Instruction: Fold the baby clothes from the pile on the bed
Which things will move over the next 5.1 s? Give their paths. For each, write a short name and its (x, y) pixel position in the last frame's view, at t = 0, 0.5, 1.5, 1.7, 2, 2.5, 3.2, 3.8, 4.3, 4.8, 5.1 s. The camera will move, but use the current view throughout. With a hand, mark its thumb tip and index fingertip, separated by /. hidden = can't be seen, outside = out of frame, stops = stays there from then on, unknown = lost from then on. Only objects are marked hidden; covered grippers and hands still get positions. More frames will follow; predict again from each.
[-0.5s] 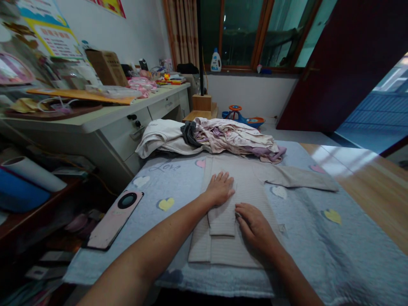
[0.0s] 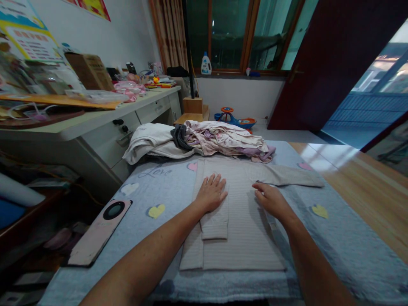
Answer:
right hand: (257, 191)/(251, 187) (250, 188)/(250, 181) (207, 236)/(205, 231) (207, 229)/(205, 231) (206, 233)/(205, 238) (202, 234)/(202, 235) (203, 220)/(211, 198) stops

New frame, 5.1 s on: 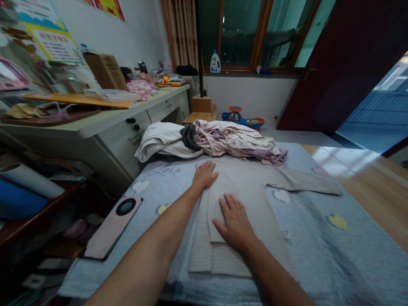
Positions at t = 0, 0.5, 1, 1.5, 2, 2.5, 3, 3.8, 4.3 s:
left hand: (218, 173)/(216, 164) (217, 172)/(215, 164) (217, 173)/(215, 164) (217, 172)/(215, 164) (217, 172)/(215, 164) (215, 171)/(215, 164) (215, 171)/(215, 165) (214, 171)/(216, 167) (223, 192)/(222, 180)
right hand: (215, 220)/(219, 200) (217, 215)/(219, 201) (218, 215)/(219, 201) (218, 215)/(219, 201) (229, 204)/(228, 192) (229, 189)/(228, 187) (223, 197)/(226, 183) (222, 204)/(223, 189) (230, 198)/(226, 189)

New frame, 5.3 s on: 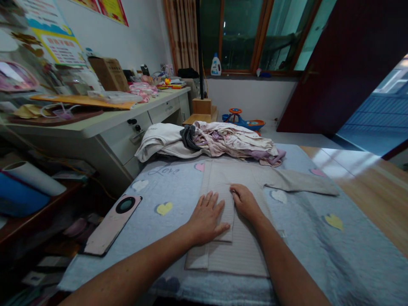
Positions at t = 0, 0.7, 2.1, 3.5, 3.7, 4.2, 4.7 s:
light beige ribbed long-sleeve baby shirt: (238, 207) (240, 208) (235, 208) (236, 208) (235, 209) (236, 209) (229, 208)
left hand: (230, 224)/(225, 203) (230, 196)/(228, 183) (229, 197)/(228, 184) (237, 176)/(242, 171) (234, 176)/(240, 175) (233, 171)/(237, 160) (211, 171)/(206, 159)
right hand: (235, 193)/(229, 188) (284, 193)/(290, 187) (245, 187)/(241, 183) (272, 240)/(263, 223) (269, 237)/(260, 221) (266, 240)/(257, 220) (264, 263)/(249, 234)

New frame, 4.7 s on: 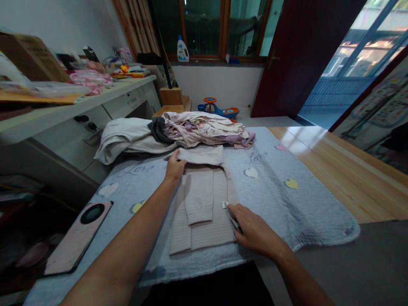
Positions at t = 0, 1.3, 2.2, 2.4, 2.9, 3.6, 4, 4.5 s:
left hand: (186, 162)/(181, 151) (202, 173)/(206, 167) (222, 184)/(225, 177) (219, 185)/(221, 179) (217, 183)/(220, 179) (203, 168)/(209, 166) (198, 166)/(200, 167) (199, 167)/(199, 169)
right hand: (239, 230)/(226, 210) (232, 204)/(229, 210) (228, 186)/(222, 175) (226, 190)/(221, 178) (223, 204)/(220, 190) (222, 202)/(219, 191) (219, 203)/(215, 189) (216, 174)/(212, 168)

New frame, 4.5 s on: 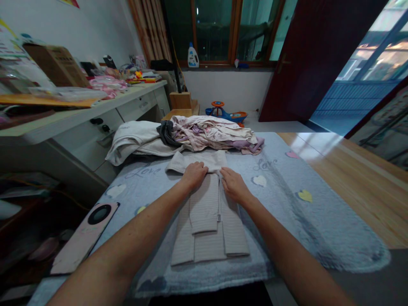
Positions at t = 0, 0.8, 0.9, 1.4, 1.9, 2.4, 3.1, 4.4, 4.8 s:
left hand: (205, 172)/(205, 174) (177, 166)/(177, 160) (176, 167)/(176, 161) (169, 168)/(172, 161) (168, 168)/(167, 168) (175, 171)/(174, 159) (160, 171)/(163, 165) (218, 166)/(217, 160) (215, 167)/(209, 159)
right hand: (222, 181)/(218, 174) (218, 165)/(217, 157) (217, 166)/(217, 158) (215, 167)/(215, 159) (213, 168)/(215, 160) (213, 168)/(215, 160) (214, 168)/(216, 159) (222, 164)/(219, 159) (223, 165)/(220, 158)

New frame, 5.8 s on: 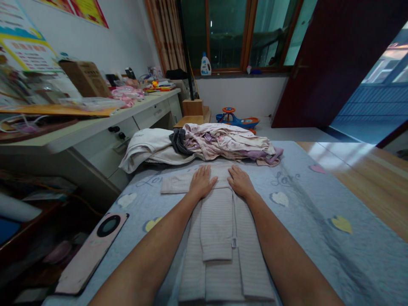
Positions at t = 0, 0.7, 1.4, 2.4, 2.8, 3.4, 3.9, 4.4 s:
left hand: (216, 178)/(209, 167) (181, 182)/(179, 174) (184, 185)/(184, 175) (226, 198)/(231, 188) (228, 199)/(231, 188) (227, 198)/(231, 187) (227, 200)/(236, 196) (228, 200)/(236, 195)
right hand: (229, 178)/(229, 170) (229, 178)/(229, 169) (226, 180)/(228, 173) (233, 179)/(229, 172) (233, 181)/(231, 180) (233, 200)/(232, 184) (238, 196)/(233, 183) (237, 207)/(237, 183)

